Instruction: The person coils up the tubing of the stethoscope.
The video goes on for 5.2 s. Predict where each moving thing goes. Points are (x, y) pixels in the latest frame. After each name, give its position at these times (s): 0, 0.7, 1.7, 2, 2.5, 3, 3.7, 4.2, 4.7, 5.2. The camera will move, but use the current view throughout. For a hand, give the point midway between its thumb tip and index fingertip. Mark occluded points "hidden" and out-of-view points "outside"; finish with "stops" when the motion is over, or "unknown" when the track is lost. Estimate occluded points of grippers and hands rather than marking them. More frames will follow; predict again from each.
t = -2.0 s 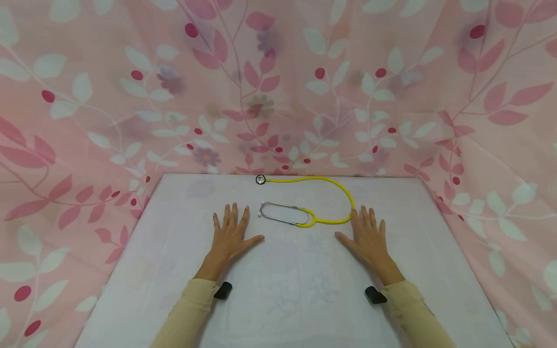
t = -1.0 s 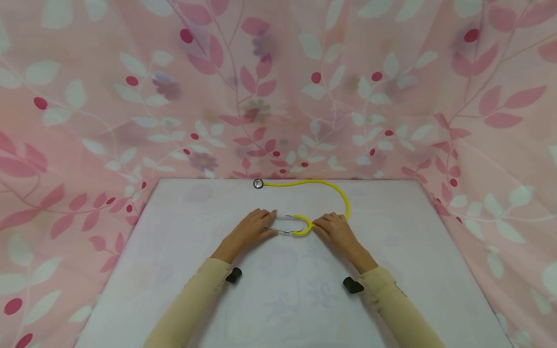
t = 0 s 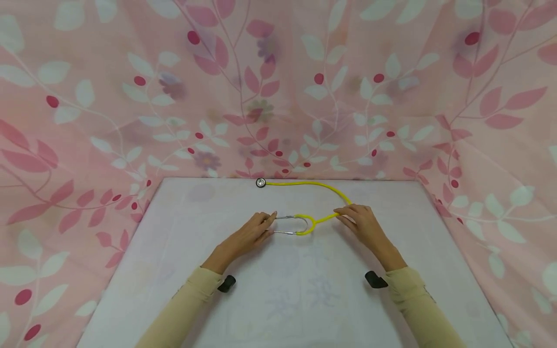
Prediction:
yellow stethoscope: (311, 218) (308, 229) (305, 213) (292, 204) (291, 206) (293, 215) (303, 224) (301, 222) (301, 222) (297, 210)
left hand: (273, 225) (287, 233) (285, 219) (275, 205) (271, 206) (274, 219) (286, 230) (285, 230) (285, 231) (280, 219)
right hand: (335, 217) (297, 220) (288, 223) (284, 238) (282, 245) (286, 237) (293, 207) (292, 205) (291, 209) (287, 221)

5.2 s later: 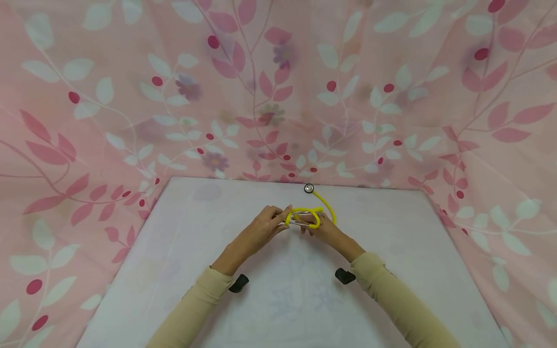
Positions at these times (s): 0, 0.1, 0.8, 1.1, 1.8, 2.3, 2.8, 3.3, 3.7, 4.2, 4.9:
yellow stethoscope: (305, 214) (302, 212) (299, 211) (300, 216) (302, 231) (309, 230) (310, 230) (307, 219) (307, 215) (302, 208) (300, 218)
left hand: (288, 221) (286, 218) (283, 215) (285, 219) (291, 233) (295, 235) (297, 234) (295, 224) (294, 218) (290, 209) (290, 221)
right hand: (294, 224) (291, 226) (287, 238) (289, 243) (295, 230) (300, 222) (304, 218) (304, 219) (300, 221) (296, 229) (299, 227)

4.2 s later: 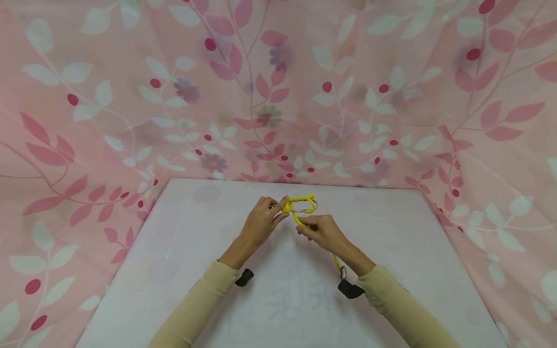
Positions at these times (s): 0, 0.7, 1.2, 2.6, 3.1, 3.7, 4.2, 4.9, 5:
yellow stethoscope: (299, 208) (297, 218) (308, 228) (300, 204) (295, 206) (297, 214) (299, 217) stops
left hand: (287, 209) (287, 220) (295, 232) (289, 204) (283, 205) (284, 213) (291, 220) stops
right hand: (294, 228) (296, 226) (304, 214) (295, 228) (290, 242) (294, 237) (301, 224) (307, 226) (308, 225)

